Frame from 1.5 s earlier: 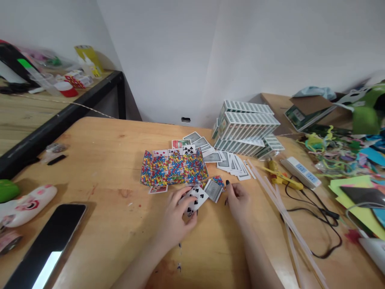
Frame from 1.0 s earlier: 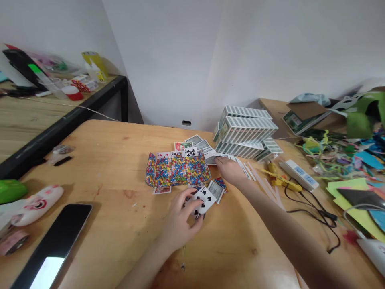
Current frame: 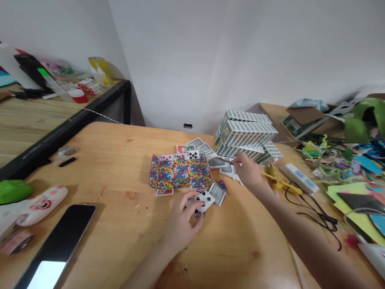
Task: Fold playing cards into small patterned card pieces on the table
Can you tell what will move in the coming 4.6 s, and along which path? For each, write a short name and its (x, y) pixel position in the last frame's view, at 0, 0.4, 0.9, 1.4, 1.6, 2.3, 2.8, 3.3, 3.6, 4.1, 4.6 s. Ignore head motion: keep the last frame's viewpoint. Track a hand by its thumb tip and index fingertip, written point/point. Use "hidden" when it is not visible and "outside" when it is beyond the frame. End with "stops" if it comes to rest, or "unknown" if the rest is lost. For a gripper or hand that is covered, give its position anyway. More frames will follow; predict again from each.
six of spades playing card: (203, 201) (204, 200) (195, 191) (200, 194) (203, 196) (200, 205) stops
four of clubs playing card: (232, 162) (232, 165) (207, 203) (207, 204) (211, 203) stops
left hand: (199, 213)/(204, 206) (198, 212)/(203, 204) (190, 206)/(188, 198) (196, 207)/(195, 190) (200, 210)/(199, 193) (192, 202)/(191, 207) stops
right hand: (236, 162)/(233, 157) (241, 162)/(239, 162) (212, 193)/(210, 191) (214, 199)/(209, 194) (209, 202)/(207, 195) (207, 202)/(203, 203) (208, 202)/(203, 201) (208, 202)/(203, 202) (208, 201)/(203, 201) (208, 202)/(204, 203) (206, 203)/(201, 204)

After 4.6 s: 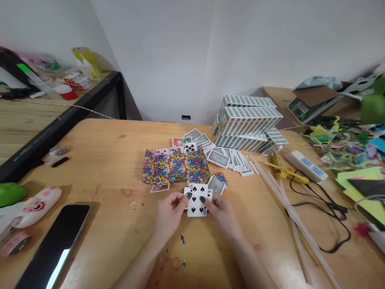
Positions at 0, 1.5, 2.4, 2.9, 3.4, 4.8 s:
six of spades playing card: (198, 200) (202, 206) (199, 208) (197, 213) (194, 213) (191, 209)
four of clubs playing card: (209, 197) (212, 202) (211, 203) (209, 206) (207, 209) (201, 207)
left hand: (189, 197)/(189, 202) (199, 208)/(199, 207) (196, 204)/(190, 212) (193, 206)/(192, 205) (191, 201)/(185, 207) (184, 195)/(184, 209)
right hand: (202, 198)/(198, 199) (204, 203)/(206, 210) (200, 206)/(201, 207) (199, 209)/(200, 216) (195, 210)/(198, 217) (201, 207)/(196, 213)

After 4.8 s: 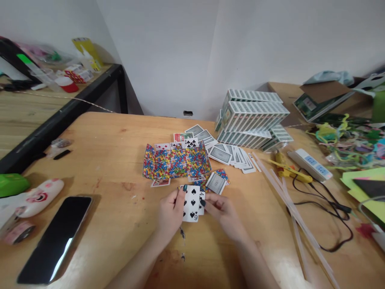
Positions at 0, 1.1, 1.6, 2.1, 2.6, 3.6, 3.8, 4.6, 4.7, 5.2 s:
six of spades playing card: (191, 204) (193, 202) (196, 202) (195, 203) (198, 201) (199, 194) (197, 196) stops
four of clubs playing card: (202, 202) (202, 199) (203, 196) (202, 199) (204, 197) (206, 192) (203, 193) stops
left hand: (184, 190)/(185, 204) (187, 198)/(188, 205) (191, 201)/(192, 208) (189, 198)/(189, 206) (195, 205)/(195, 213) (196, 203)/(192, 218) (199, 207)/(196, 222) stops
right hand: (202, 202)/(196, 208) (201, 201)/(196, 203) (202, 202)/(197, 195) (201, 201)/(195, 200) (203, 200)/(195, 201) (208, 196)/(200, 199) (207, 199)/(200, 194) (203, 200)/(197, 197) (203, 199)/(196, 197) (204, 201)/(200, 203)

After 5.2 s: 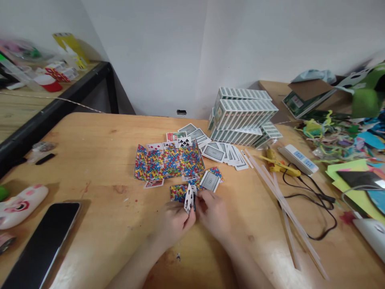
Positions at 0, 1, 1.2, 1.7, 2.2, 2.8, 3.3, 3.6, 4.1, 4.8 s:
six of spades playing card: (189, 198) (188, 200) (192, 203) (190, 207) (191, 200) (181, 205) (180, 206) (178, 205) (177, 205) (182, 210)
four of clubs playing card: (194, 193) (199, 195) (202, 197) (196, 199) hidden hidden hidden hidden hidden hidden
left hand: (191, 208)/(188, 222) (191, 207)/(185, 229) (194, 210)/(188, 235) (193, 210)/(188, 234) (189, 202)/(182, 222) (193, 200)/(190, 197) (192, 200)/(191, 198) (191, 200)/(191, 197) (189, 200)/(188, 197) (187, 198)/(187, 199)
right hand: (198, 200)/(194, 202) (202, 196)/(200, 198) (208, 188)/(194, 194) (198, 195)/(189, 201) (198, 197)/(191, 193) (191, 204)/(183, 207) (189, 205)/(181, 209) (189, 205)/(180, 208) (186, 206)/(180, 215) (188, 204)/(186, 212)

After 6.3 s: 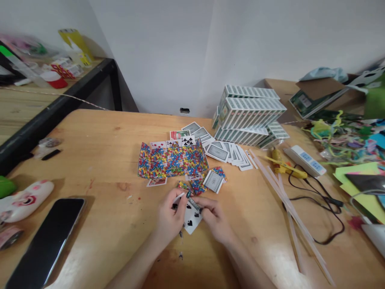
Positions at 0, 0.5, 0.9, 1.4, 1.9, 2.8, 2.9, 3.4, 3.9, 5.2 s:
six of spades playing card: (189, 214) (196, 198) (196, 199) (199, 199) (198, 189) (197, 203) (198, 202) (196, 203) (193, 201) (196, 207)
left hand: (187, 198)/(188, 199) (189, 199)/(195, 197) (190, 205)/(197, 198) (192, 200)/(195, 198) (189, 193)/(188, 195) (193, 203)/(195, 200) (193, 202)/(193, 201) (187, 198)/(186, 203) (186, 196)/(182, 203) (188, 206)/(196, 203)
right hand: (198, 211)/(185, 205) (204, 197)/(199, 196) (206, 196)/(200, 196) (206, 191)/(205, 187) (206, 190)/(203, 191) (203, 193)/(199, 198) (203, 193)/(198, 198) (202, 198)/(195, 199) (199, 194)/(197, 202) (201, 201)/(196, 208)

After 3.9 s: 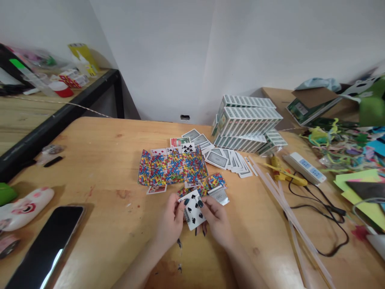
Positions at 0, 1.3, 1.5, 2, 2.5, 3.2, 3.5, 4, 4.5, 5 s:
six of spades playing card: (193, 210) (196, 216) (196, 216) (195, 216) (197, 217) (190, 215) (191, 220) (187, 220) (185, 218) (193, 204)
left hand: (186, 204)/(182, 211) (188, 215)/(196, 212) (190, 213)/(195, 211) (189, 211)/(193, 211) (189, 215)/(195, 213) (191, 203)/(192, 202) (191, 205)/(194, 202) (189, 203)/(188, 205) (188, 200)/(187, 202) (186, 203)/(189, 208)
right hand: (199, 202)/(197, 210) (201, 210)/(196, 217) (200, 210)/(196, 218) (199, 210)/(196, 218) (199, 210)/(197, 219) (195, 206)/(193, 211) (195, 209)/(192, 215) (196, 218)/(186, 217) (190, 211)/(187, 216) (199, 203)/(197, 203)

